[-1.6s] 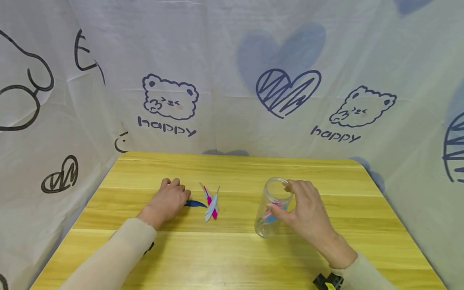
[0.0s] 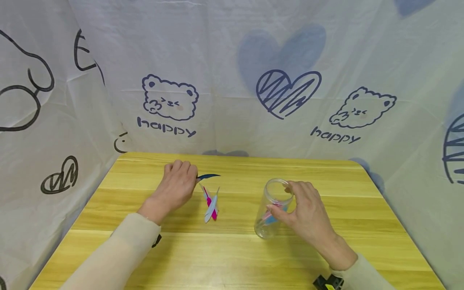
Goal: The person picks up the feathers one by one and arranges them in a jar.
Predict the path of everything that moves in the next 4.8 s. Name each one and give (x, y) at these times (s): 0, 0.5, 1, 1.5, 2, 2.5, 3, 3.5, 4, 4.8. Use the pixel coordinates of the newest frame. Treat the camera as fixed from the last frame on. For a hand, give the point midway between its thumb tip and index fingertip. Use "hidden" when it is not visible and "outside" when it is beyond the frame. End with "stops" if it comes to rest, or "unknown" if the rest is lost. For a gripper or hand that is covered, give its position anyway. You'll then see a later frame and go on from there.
dark blue feather: (205, 176) (215, 167) (229, 160) (249, 156) (269, 154) (289, 159) (299, 170) (286, 185) (262, 216) (262, 216)
left hand: (195, 179) (204, 172) (215, 166) (234, 162) (252, 157) (273, 165) (282, 171) (277, 174) (264, 171) (207, 178)

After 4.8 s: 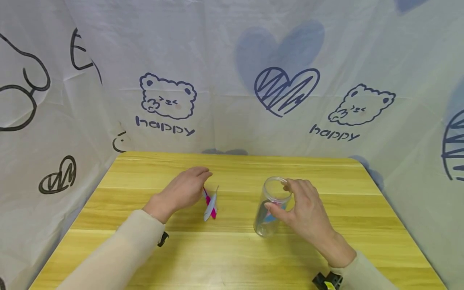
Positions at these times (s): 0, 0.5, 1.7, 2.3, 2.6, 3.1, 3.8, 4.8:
magenta feather: (210, 203) (210, 203) (169, 202) (172, 195) (173, 191) (192, 213) (191, 206) (186, 190)
light blue feather: (211, 205) (211, 205) (188, 198) (192, 197) (203, 196) (217, 199) (224, 193) (224, 193)
left hand: (205, 177) (198, 188) (166, 193) (178, 204) (193, 204) (199, 192) (188, 196) (186, 204)

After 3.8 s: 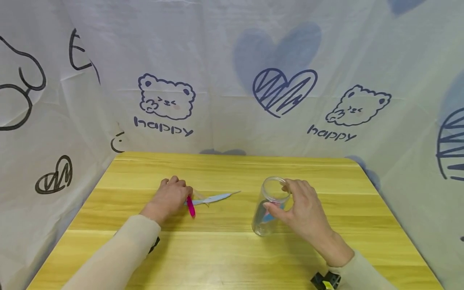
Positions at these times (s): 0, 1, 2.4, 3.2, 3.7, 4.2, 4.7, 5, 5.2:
magenta feather: (191, 205) (185, 190) (190, 186) stops
light blue feather: hidden (187, 194) (199, 202) (196, 200) (196, 197) (199, 194) (199, 192) (200, 189) (200, 187)

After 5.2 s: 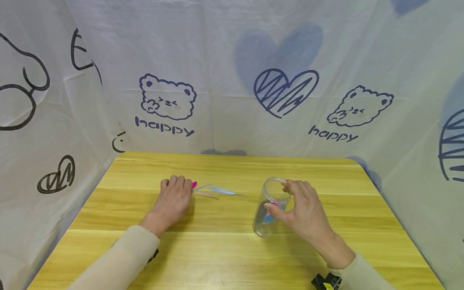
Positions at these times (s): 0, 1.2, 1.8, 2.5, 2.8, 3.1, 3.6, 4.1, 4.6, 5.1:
light blue feather: (201, 187) (206, 176) (213, 171) (231, 167) (238, 165) (249, 161) (274, 157) (295, 165) (298, 170) (285, 173)
left hand: (188, 189) (196, 179) (203, 174) (217, 170) (223, 167) (233, 164) (256, 161) (279, 170) (282, 174) (273, 175)

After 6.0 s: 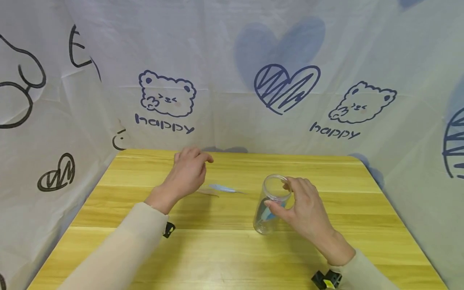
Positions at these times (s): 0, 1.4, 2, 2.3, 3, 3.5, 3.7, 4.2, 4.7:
magenta feather: hidden (196, 198) (198, 196) (198, 194) (200, 192) (199, 192) (197, 195) (201, 180) (204, 171)
pale pink feather: (207, 192) (213, 201) (213, 200) (211, 204) (209, 207) stops
left hand: (208, 162) (190, 191) (191, 195) (189, 195) (190, 193) (188, 194) (188, 194) (192, 180) (198, 173)

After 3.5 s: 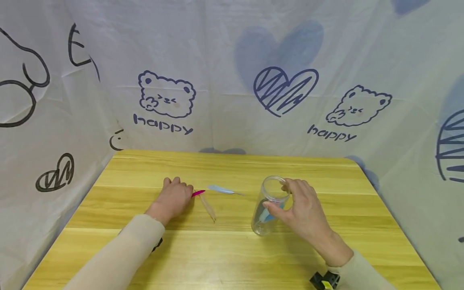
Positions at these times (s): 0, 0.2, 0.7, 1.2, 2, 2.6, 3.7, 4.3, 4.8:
magenta feather: (197, 193) (196, 196) (200, 181) (203, 172) (212, 165) (216, 162) (223, 162) (231, 161) (241, 160)
left hand: (186, 195) (186, 196) (190, 181) (196, 174) (205, 168) (208, 166) (214, 165) (221, 165) (231, 163)

